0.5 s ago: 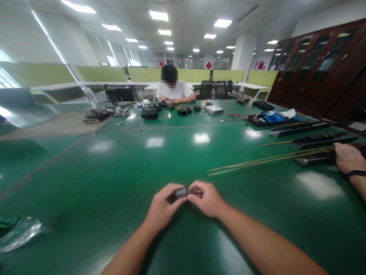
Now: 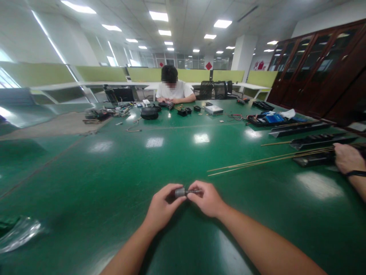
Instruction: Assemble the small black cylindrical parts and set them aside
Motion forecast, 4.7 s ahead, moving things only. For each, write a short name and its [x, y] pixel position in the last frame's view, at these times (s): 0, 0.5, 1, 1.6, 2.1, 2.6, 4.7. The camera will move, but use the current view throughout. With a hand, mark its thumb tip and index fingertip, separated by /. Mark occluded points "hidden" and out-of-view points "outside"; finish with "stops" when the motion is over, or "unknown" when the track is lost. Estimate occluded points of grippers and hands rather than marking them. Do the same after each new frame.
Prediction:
small black and silver cylindrical part: [184, 192] [183, 191] [181, 189] [180, 189] [179, 188] [179, 187] outside
left hand: [184, 196]/[183, 188] [183, 195]/[182, 187] [182, 194]/[180, 185] [181, 193]/[179, 184] [180, 192]/[178, 183] [180, 191]/[177, 183] [158, 224]/[155, 208]
right hand: [189, 195]/[189, 194] [189, 194]/[189, 193] [190, 192]/[191, 191] [191, 190]/[191, 190] [192, 189]/[192, 189] [192, 187]/[192, 188] [183, 204]/[187, 203]

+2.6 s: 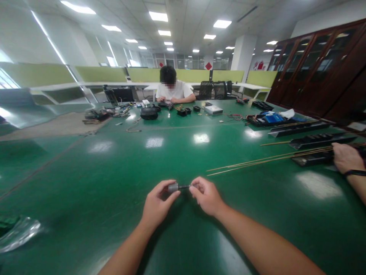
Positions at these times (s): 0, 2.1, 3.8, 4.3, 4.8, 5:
small black and silver cylindrical part: [177, 187] outside hidden hidden hidden hidden
small black and silver cylindrical part: hidden hidden hidden hidden [114, 200] [154, 177]
left hand: [179, 191]/[176, 183] [156, 223]/[154, 207] unknown
right hand: [191, 187]/[191, 188] [182, 204]/[186, 203] [180, 215]/[181, 213] [179, 215]/[182, 213] [180, 212]/[182, 211] [183, 205]/[186, 206]

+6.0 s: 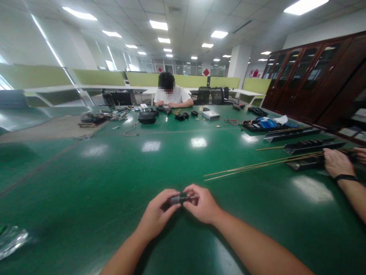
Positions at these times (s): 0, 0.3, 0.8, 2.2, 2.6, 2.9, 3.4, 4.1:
small black and silver cylindrical part: [180, 199] [180, 199] [180, 198] [178, 196] [177, 195] [176, 194] stops
left hand: [178, 203]/[179, 196] [178, 204]/[179, 196] [178, 203]/[179, 195] [177, 200]/[177, 192] [176, 199]/[177, 191] [175, 198]/[175, 190] stops
right hand: [185, 205]/[183, 194] [185, 205]/[182, 199] [184, 204]/[182, 199] [185, 199]/[183, 197] [185, 199]/[183, 197] [186, 198]/[183, 196] stops

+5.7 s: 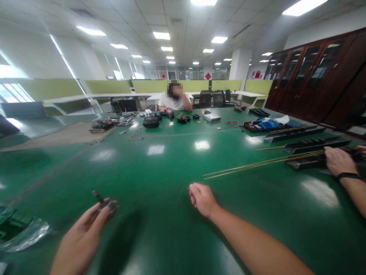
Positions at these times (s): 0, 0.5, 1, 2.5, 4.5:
small black and silver cylindrical part: [105, 203] [84, 232] outside hidden hidden
right hand: [191, 185]/[190, 198] [189, 188]/[189, 200] [183, 197]/[185, 203] [179, 207]/[182, 210] [179, 209]/[181, 211]

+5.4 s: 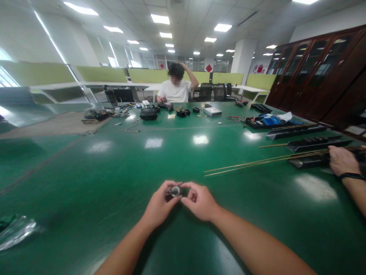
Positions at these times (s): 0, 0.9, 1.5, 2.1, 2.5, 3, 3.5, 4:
right hand: [183, 200]/[180, 189] [182, 201]/[178, 189] [184, 198]/[183, 185] [186, 196]/[185, 188] [186, 193]/[184, 190] [186, 191]/[185, 189] stops

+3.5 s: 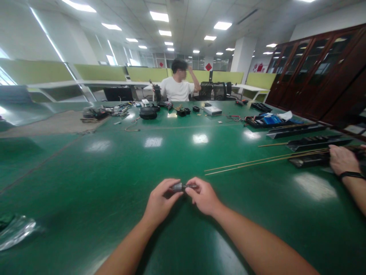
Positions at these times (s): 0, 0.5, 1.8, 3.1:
small black and silver cylindrical part: [181, 187] [181, 187] [179, 184] [166, 177]
left hand: [180, 192]/[181, 182] [180, 191]/[180, 182] [179, 189]/[177, 180] [170, 180]/[163, 178]

